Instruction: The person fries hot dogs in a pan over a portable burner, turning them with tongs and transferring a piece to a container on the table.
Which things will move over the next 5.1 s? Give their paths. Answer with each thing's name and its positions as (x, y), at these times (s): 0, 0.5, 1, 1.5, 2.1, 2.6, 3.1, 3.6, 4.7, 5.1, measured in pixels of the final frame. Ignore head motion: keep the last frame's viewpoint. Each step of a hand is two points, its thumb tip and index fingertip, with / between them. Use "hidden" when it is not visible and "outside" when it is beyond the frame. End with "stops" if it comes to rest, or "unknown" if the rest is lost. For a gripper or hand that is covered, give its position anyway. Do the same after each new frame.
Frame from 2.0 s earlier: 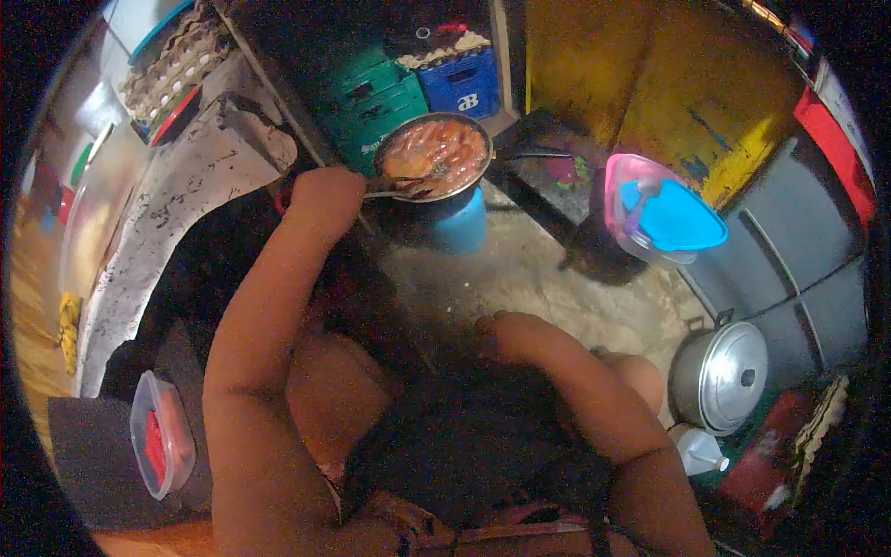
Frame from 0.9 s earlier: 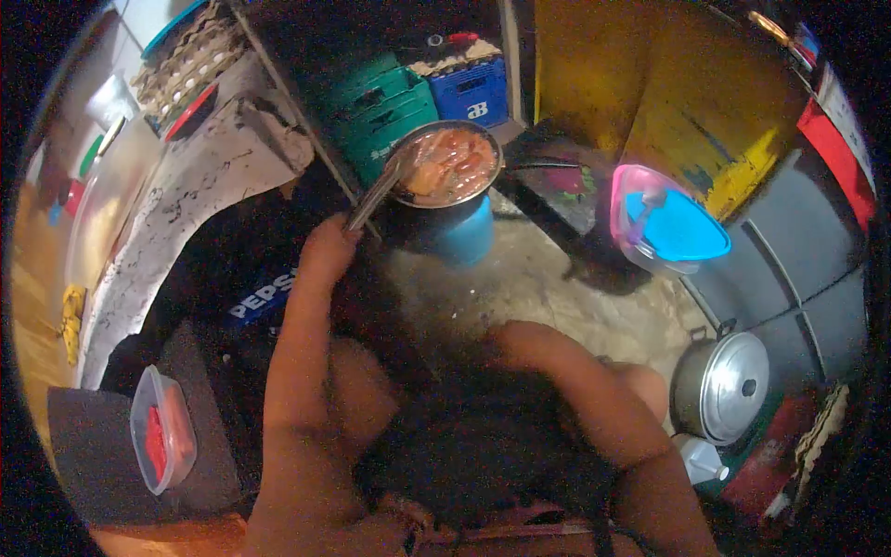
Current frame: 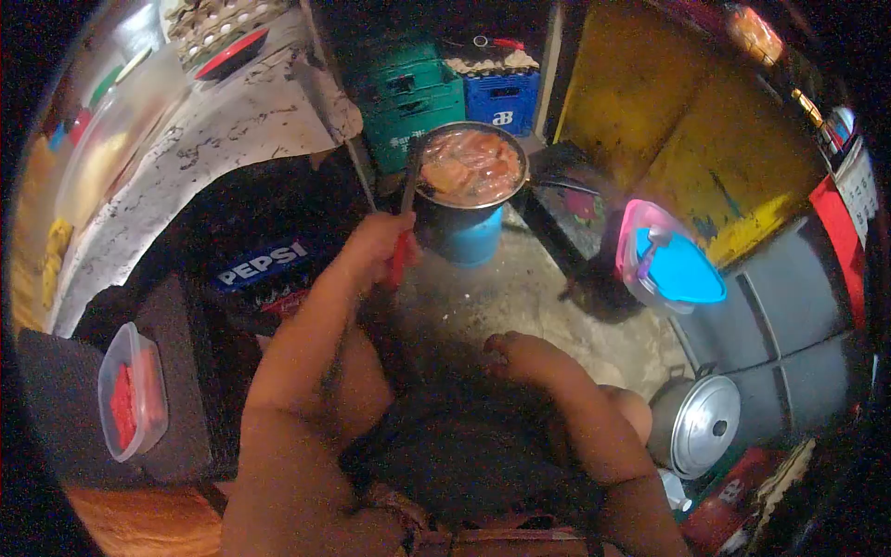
metal tongs with red handles: (409, 198) (429, 214) (420, 185) (423, 166) (402, 200) (419, 213) (407, 209) (399, 179) (411, 201) (424, 208)
left hand: (413, 214)/(412, 239) (438, 223)/(438, 245) (410, 217)/(401, 215) (404, 183)/(401, 186) (395, 210)/(388, 226) (417, 208)/(417, 226) (405, 216)/(402, 221) (371, 203)/(369, 194) (396, 225)/(384, 217) (409, 231)/(397, 221)

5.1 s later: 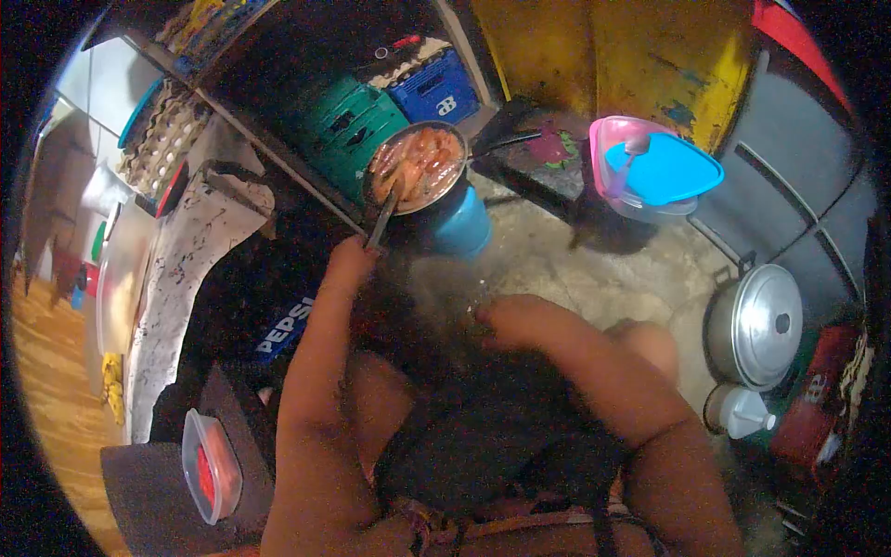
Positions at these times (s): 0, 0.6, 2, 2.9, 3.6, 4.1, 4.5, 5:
metal tongs with red handles: (380, 226) (355, 229) (354, 210) (384, 221) (364, 223) (376, 218) (388, 215) (394, 220)
flat orange meat slice: (393, 184) (396, 183) (400, 178) (383, 184) (384, 187) (369, 191) stops
left hand: (375, 250)/(364, 247) (353, 251)/(343, 253) (346, 236)/(335, 236) (385, 246)/(377, 248) (364, 247)/(356, 251) (372, 241)/(373, 253) (389, 247)/(378, 250) (390, 253)/(378, 242)

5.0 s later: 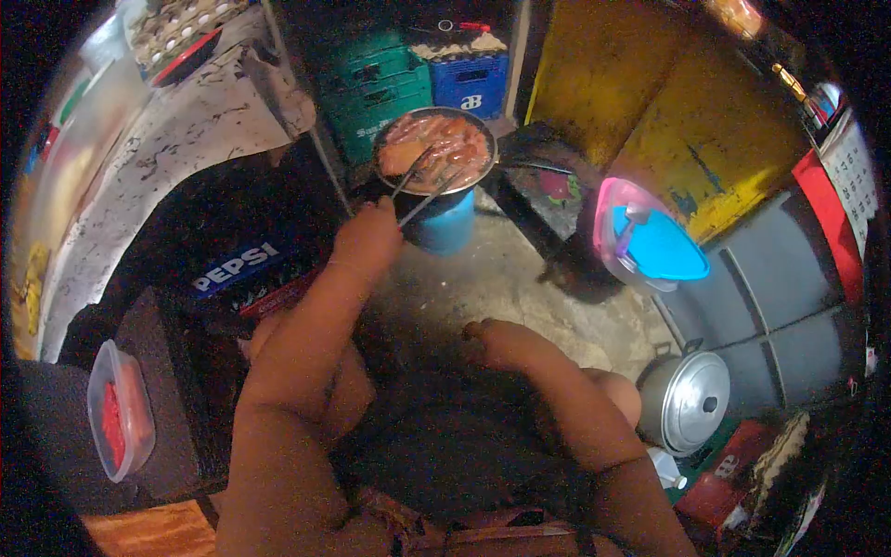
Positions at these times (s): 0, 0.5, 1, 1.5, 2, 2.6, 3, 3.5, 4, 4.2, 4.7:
metal tongs with red handles: (409, 198) (390, 211) (381, 211) (408, 207) (372, 199) (373, 196) (380, 200) (362, 193) (360, 193) (377, 196) (371, 187)
left hand: (392, 230)/(381, 214) (363, 238)/(359, 221) (362, 243)/(350, 229) (402, 239)/(382, 232) (349, 224)/(343, 217) (351, 214)/(350, 211) (365, 224)/(358, 215) (352, 216)/(343, 210) (349, 219)/(338, 210) (362, 225)/(349, 215) (363, 217)/(346, 207)

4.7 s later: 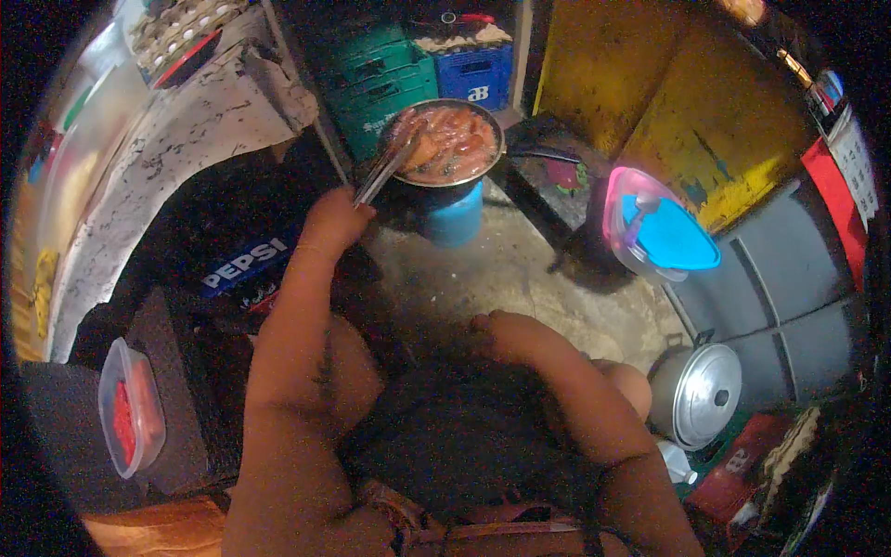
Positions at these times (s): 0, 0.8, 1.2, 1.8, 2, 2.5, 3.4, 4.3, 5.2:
metal tongs with red handles: (377, 180) (391, 178) (413, 162) (434, 142) (432, 146) (358, 184) (409, 176) (407, 179) (397, 175)
left hand: (370, 210)/(353, 200) (379, 209)/(364, 200) (392, 188)/(386, 176) (417, 139)/(408, 145) (408, 147)/(403, 150) (342, 204)/(334, 195) (386, 196)/(383, 189) (391, 204)/(381, 193) (384, 207)/(371, 196)

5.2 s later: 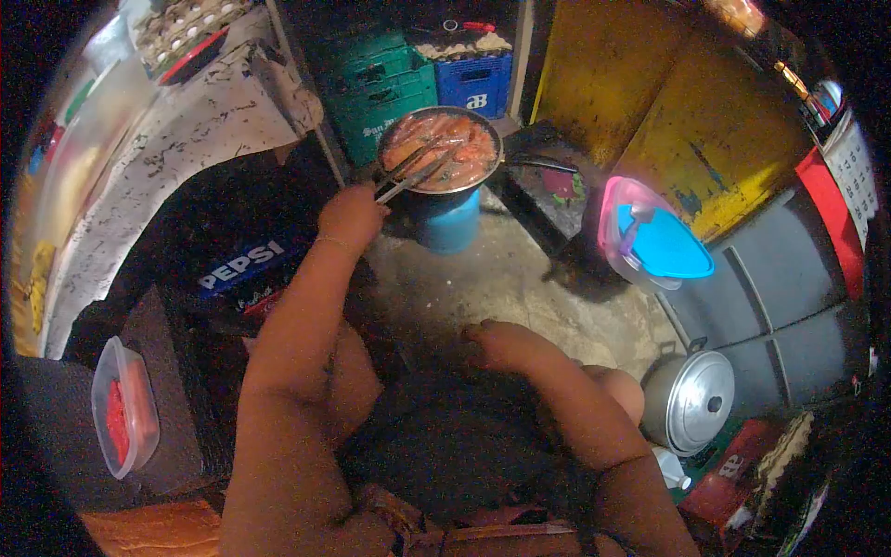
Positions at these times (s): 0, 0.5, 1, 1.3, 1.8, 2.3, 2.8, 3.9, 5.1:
metal tongs with red handles: (397, 181) (404, 185) (411, 185) (414, 187) (410, 185) (418, 190) (415, 184) (396, 192) (429, 165)
left hand: (384, 212)/(371, 201) (394, 213)/(381, 201) (394, 208)/(388, 199) (396, 211)/(390, 205) (394, 210)/(385, 201) (403, 215)/(393, 207) (402, 211)/(390, 201) (376, 214)/(371, 200) (415, 187)/(413, 185)

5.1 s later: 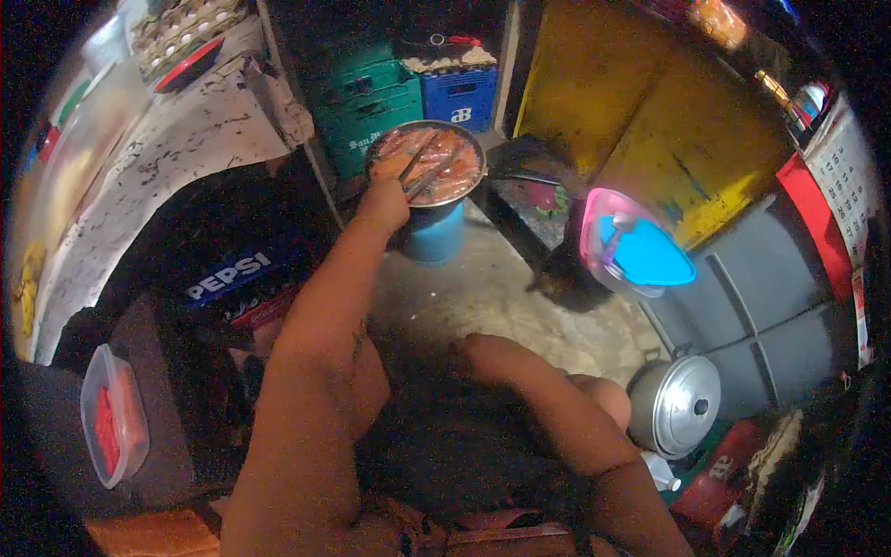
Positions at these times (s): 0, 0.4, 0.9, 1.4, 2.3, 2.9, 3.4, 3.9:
metal tongs with red handles: (414, 178) (420, 182) (423, 184) (428, 183) (420, 169) (404, 165) (379, 171) (352, 178)
left hand: (399, 200)/(397, 198) (400, 200)/(401, 198) (408, 205)/(409, 203) (412, 204)/(412, 206) (413, 186)/(408, 190) (389, 185)/(386, 186) (376, 201)/(362, 197) (353, 213)/(340, 216)
right hand: (460, 374)/(452, 354) (456, 380)/(451, 352) (452, 378)/(449, 351) (458, 379)/(455, 351) (461, 373)/(453, 351) (452, 372)/(447, 351) (449, 372)/(445, 349) (442, 367)/(440, 345)

